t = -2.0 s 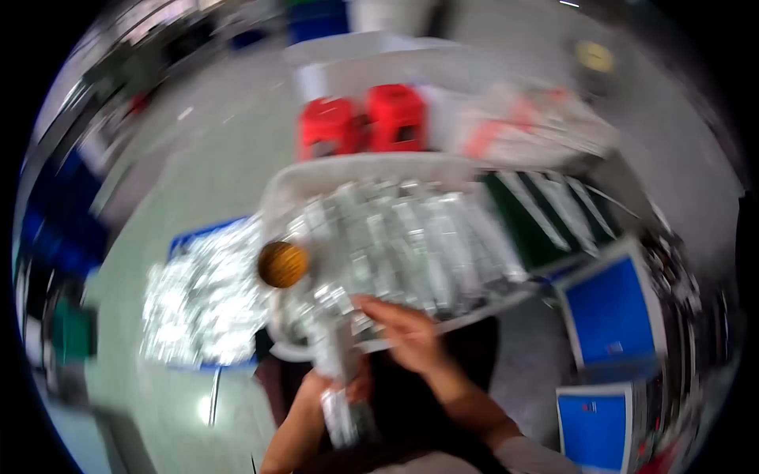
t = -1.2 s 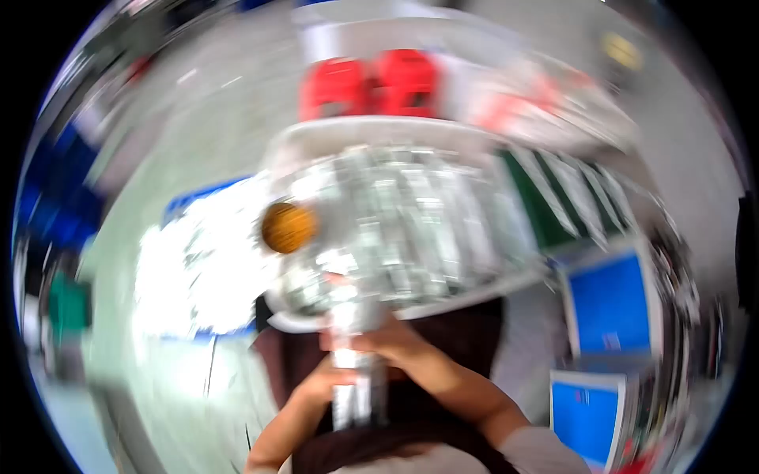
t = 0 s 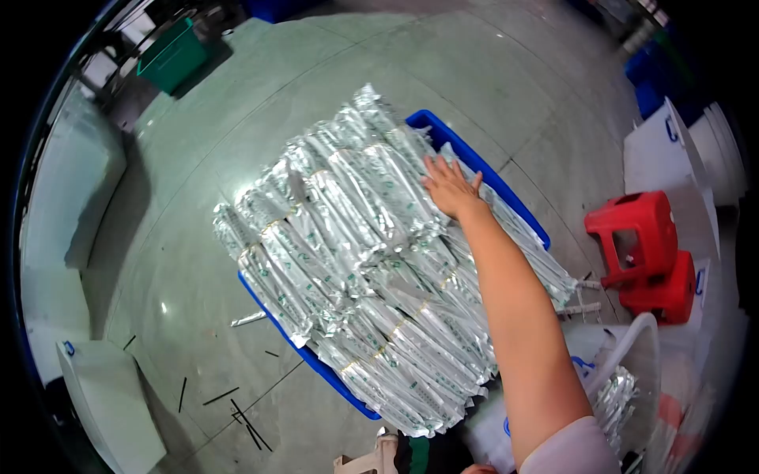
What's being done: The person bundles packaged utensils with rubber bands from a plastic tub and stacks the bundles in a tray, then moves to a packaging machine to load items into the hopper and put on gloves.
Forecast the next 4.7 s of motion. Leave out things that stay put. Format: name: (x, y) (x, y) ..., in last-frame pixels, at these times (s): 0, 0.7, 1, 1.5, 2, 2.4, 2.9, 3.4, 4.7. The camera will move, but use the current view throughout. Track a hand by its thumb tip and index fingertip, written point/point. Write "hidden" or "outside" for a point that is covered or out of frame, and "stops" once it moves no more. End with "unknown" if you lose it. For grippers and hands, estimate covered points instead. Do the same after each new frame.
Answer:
bundle of wrapped utensils: hidden hidden outside (587, 471) outside outside hidden outside outside
right hand: (426, 178)/(430, 158) outside outside outside outside outside outside outside outside

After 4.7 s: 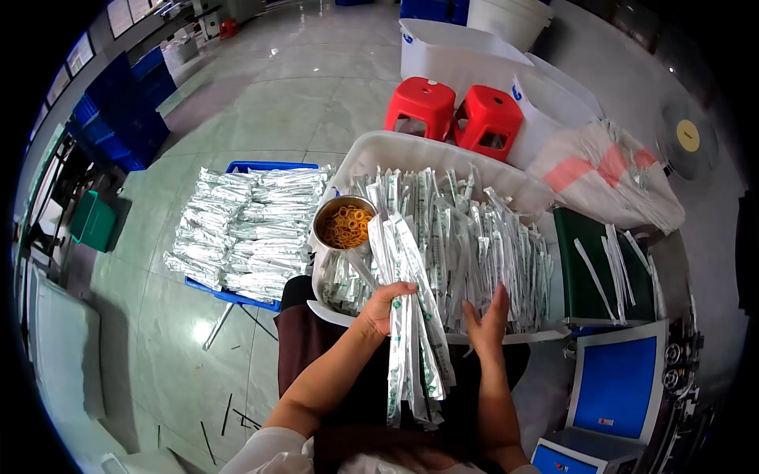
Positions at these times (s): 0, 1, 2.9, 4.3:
bundle of wrapped utensils: (410, 314) (401, 326) hidden (398, 252)
left hand: (409, 290)/(423, 287) (403, 318)/(422, 320) unknown
right hand: (470, 304)/(493, 289) (390, 293)/(389, 278) unknown

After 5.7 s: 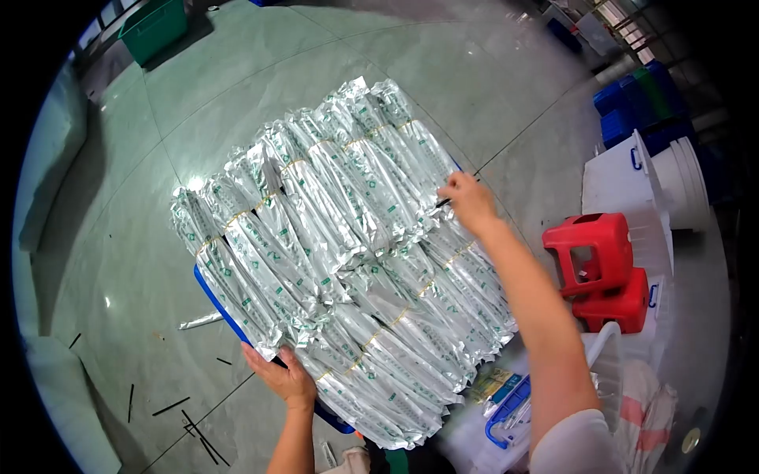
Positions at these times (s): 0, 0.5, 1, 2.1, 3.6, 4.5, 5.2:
bundle of wrapped utensils: hidden hidden hidden (559, 470) outside outside outside
left hand: (283, 348)/(245, 344) (285, 347)/(246, 341) (264, 356)/(239, 346) outside outside outside outside
right hand: (455, 191)/(448, 182) (528, 268)/(522, 250) outside outside outside outside outside

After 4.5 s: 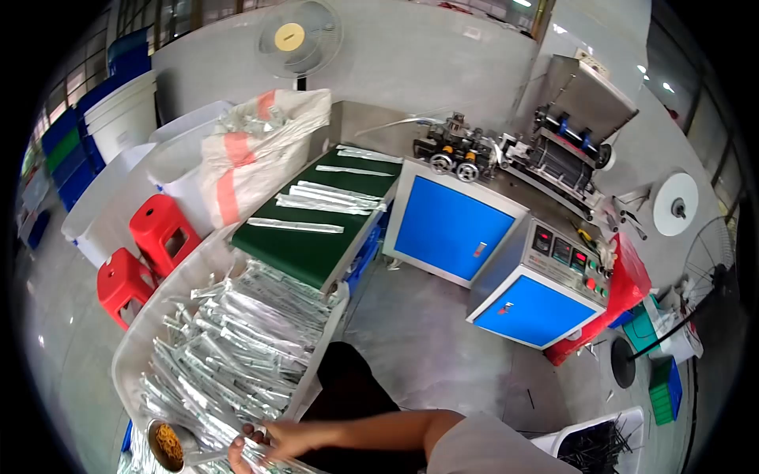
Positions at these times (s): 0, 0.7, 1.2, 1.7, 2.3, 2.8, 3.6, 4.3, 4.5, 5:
bundle of wrapped utensils: (243, 444) (273, 456) (275, 460) (270, 461) outside outside outside (282, 458) (256, 458) (120, 396)
yellow rubber band: hidden hidden hidden hidden (157, 461) outside outside hidden hidden hidden
left hand: (240, 438)/(244, 425) (243, 441)/(253, 428) (228, 471)/(224, 451) outside/(213, 469) outside outside outside outside outside outside
right hand: (254, 460)/(242, 420) (204, 393)/(210, 388) outside outside/(148, 446) (161, 467)/(163, 465) outside (189, 463)/(169, 461) outside outside (112, 430)/(97, 422)

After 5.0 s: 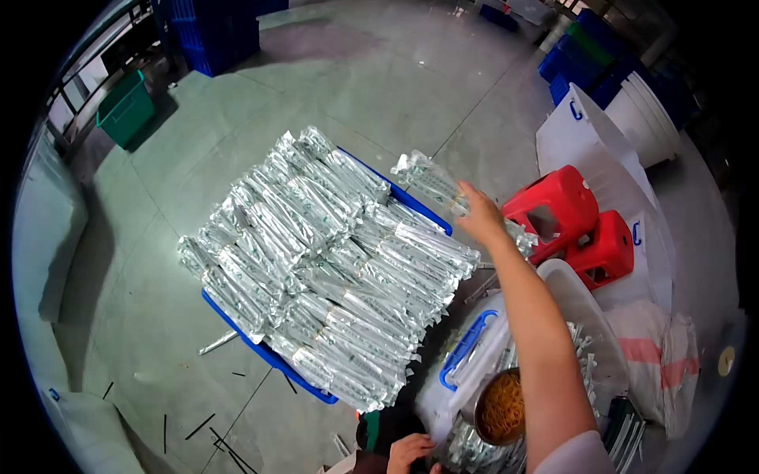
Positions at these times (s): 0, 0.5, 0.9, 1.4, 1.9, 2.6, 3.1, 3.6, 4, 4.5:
bundle of wrapped utensils: (463, 204) (437, 233) (444, 226) stops
bundle of wrapped utensils: hidden hidden hidden (572, 427) (569, 422) outside outside outside outside outside
yellow rubber band: hidden hidden hidden hidden hidden hidden hidden hidden (511, 401) outside
left hand: (438, 463)/(430, 452) (438, 454)/(433, 444) (455, 469)/(467, 468) (453, 460)/(461, 457) (455, 463)/(460, 463) outside/(551, 473) outside outside outside outside
right hand: (456, 220)/(459, 184) (444, 259)/(458, 219) (556, 461)/(587, 449) (555, 440)/(585, 427) (559, 437)/(576, 429) outside outside outside (508, 405)/(510, 401) outside

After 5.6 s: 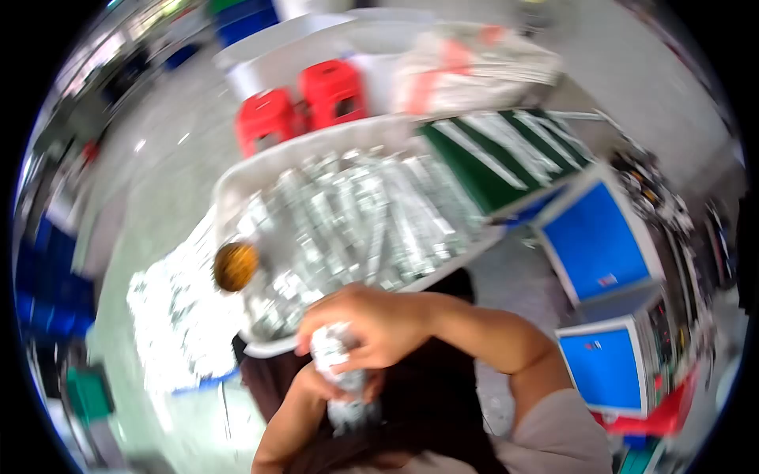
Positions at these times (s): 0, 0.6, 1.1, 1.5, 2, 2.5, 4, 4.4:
bundle of wrapped utensils: (343, 373) (298, 356) (275, 332) (133, 273) (167, 271) (168, 277) stops
bundle of wrapped utensils: hidden hidden hidden hidden hidden (406, 197) (399, 201) (345, 323)
left hand: (345, 400)/(369, 366) (309, 371)/(342, 333) (310, 405)/(326, 367) (161, 301)/(148, 304) (175, 290)/(161, 293) (240, 339)/(220, 335) (352, 330)/(349, 319) (342, 296)/(356, 280)
right hand: (338, 365)/(309, 340) (266, 319)/(266, 267) (252, 331)/(252, 315) (215, 287)/(223, 265) (323, 244)/(325, 229) (400, 212)/(433, 197) (392, 209)/(399, 202) (344, 345)/(345, 337)

